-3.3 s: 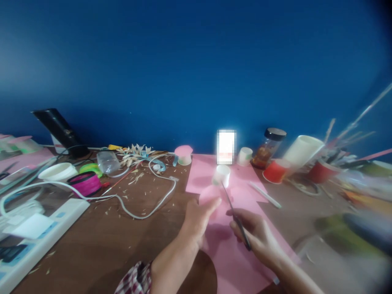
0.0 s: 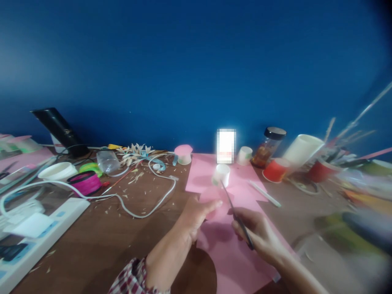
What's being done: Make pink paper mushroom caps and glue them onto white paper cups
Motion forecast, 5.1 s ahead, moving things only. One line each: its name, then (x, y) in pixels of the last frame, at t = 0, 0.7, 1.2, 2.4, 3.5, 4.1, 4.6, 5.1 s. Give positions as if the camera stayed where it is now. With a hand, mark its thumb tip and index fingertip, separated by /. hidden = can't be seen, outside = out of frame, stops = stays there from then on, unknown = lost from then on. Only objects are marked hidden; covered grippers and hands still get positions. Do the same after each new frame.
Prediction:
left hand: (223, 200)/(217, 195) (222, 200)/(218, 196) (223, 201)/(218, 196) (224, 203)/(217, 196) (223, 207)/(221, 198) stops

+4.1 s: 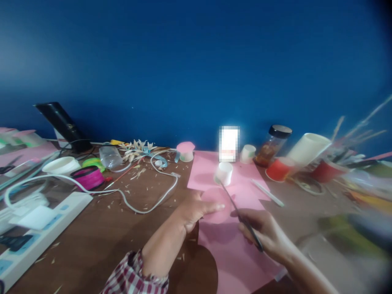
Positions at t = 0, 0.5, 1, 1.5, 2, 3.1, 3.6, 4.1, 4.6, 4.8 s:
right hand: (236, 223)/(230, 216) (236, 224)/(230, 218) (235, 223)/(230, 218) (235, 225)/(231, 221) (235, 224)/(230, 221) (233, 225)/(230, 221) (234, 226)/(238, 230) (234, 225)/(238, 230) (234, 226)/(232, 226) (235, 221)/(231, 218)

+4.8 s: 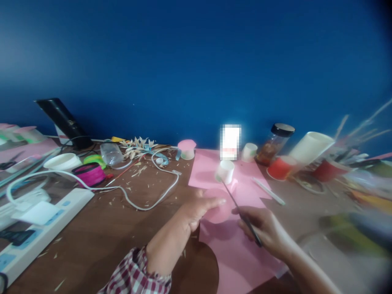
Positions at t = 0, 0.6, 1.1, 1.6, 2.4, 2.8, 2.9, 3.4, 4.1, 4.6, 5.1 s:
dark-handled scissors: (241, 213) (244, 208) (246, 203) (243, 209) (253, 201) (258, 198) (259, 199) (255, 195) (245, 202) (232, 215) (234, 215)
pink paper circle: (218, 205) (216, 199) (204, 185) (196, 175) (208, 175) (239, 204) (240, 205) (224, 189) (206, 173) (209, 176) (216, 180)
left hand: (225, 199)/(219, 188) (219, 189)/(220, 191) (204, 180)/(203, 178) (193, 175)/(191, 172) (208, 182)/(205, 179) (235, 209)/(242, 203) (233, 201)/(234, 188) (220, 188)/(217, 194) (202, 178)/(199, 179) (208, 179)/(203, 182) (214, 184)/(211, 188)
right hand: (237, 219)/(233, 216) (239, 212)/(238, 204) (242, 210)/(251, 212) (246, 217)/(246, 210) (251, 205)/(244, 197) (251, 207)/(249, 194) (253, 205)/(251, 194) (247, 204)/(249, 190) (243, 210)/(239, 197) (230, 225)/(226, 214) (231, 223)/(226, 214)

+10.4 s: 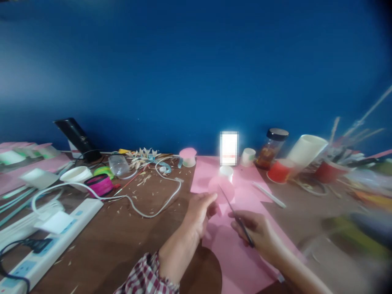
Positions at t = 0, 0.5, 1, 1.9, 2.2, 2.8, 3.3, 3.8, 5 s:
dark-handled scissors: (235, 216) (236, 216) (235, 217) (235, 216) (235, 216) (236, 215) (236, 216) (236, 216) (233, 225)
pink paper circle: (222, 190) (222, 190) (221, 190) (222, 191) (222, 191) (224, 193) (224, 193) (224, 194) (200, 175)
left hand: (219, 192)/(215, 198) (218, 193)/(214, 198) (218, 193)/(215, 198) (220, 194)/(215, 199) (221, 194)/(216, 199) (222, 196)/(217, 201) (223, 195)/(218, 201) (222, 196)/(218, 201) (200, 181)/(195, 182)
right hand: (230, 220)/(227, 217) (231, 221)/(228, 217) (231, 222)/(228, 218) (231, 219)/(228, 217) (231, 220)/(228, 217) (231, 220)/(228, 216) (231, 219)/(228, 217) (231, 219)/(228, 217) (248, 237)/(236, 217)

